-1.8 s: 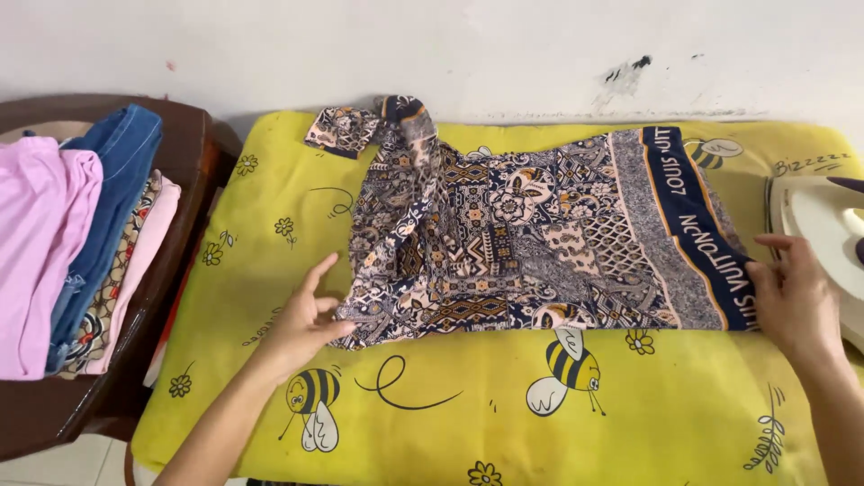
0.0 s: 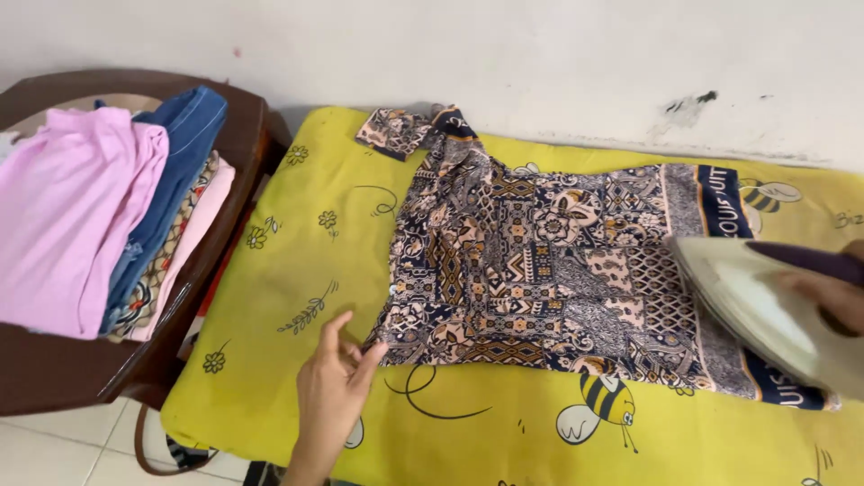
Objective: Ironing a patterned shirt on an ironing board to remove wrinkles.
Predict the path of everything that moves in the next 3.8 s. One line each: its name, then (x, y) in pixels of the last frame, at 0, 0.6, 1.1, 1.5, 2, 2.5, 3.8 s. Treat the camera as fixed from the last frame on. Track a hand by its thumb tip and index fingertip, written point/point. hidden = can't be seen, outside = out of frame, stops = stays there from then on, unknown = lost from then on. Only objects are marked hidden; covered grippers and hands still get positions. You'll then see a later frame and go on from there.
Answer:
white and purple clothes iron: (783, 304) (485, 333) (556, 344) (513, 351) (489, 341) (623, 371) outside
left hand: (381, 343)/(350, 311) (383, 344)/(369, 349) (385, 347)/(374, 356) (381, 342)/(368, 346) (370, 334)/(365, 323) (377, 357)/(399, 311) (469, 391)/(459, 322)
right hand: (794, 273)/(819, 289) (442, 328)/(479, 300) (525, 349)/(568, 324) (485, 359)/(526, 333) (458, 341)/(500, 314) (586, 362)/(634, 342) outside

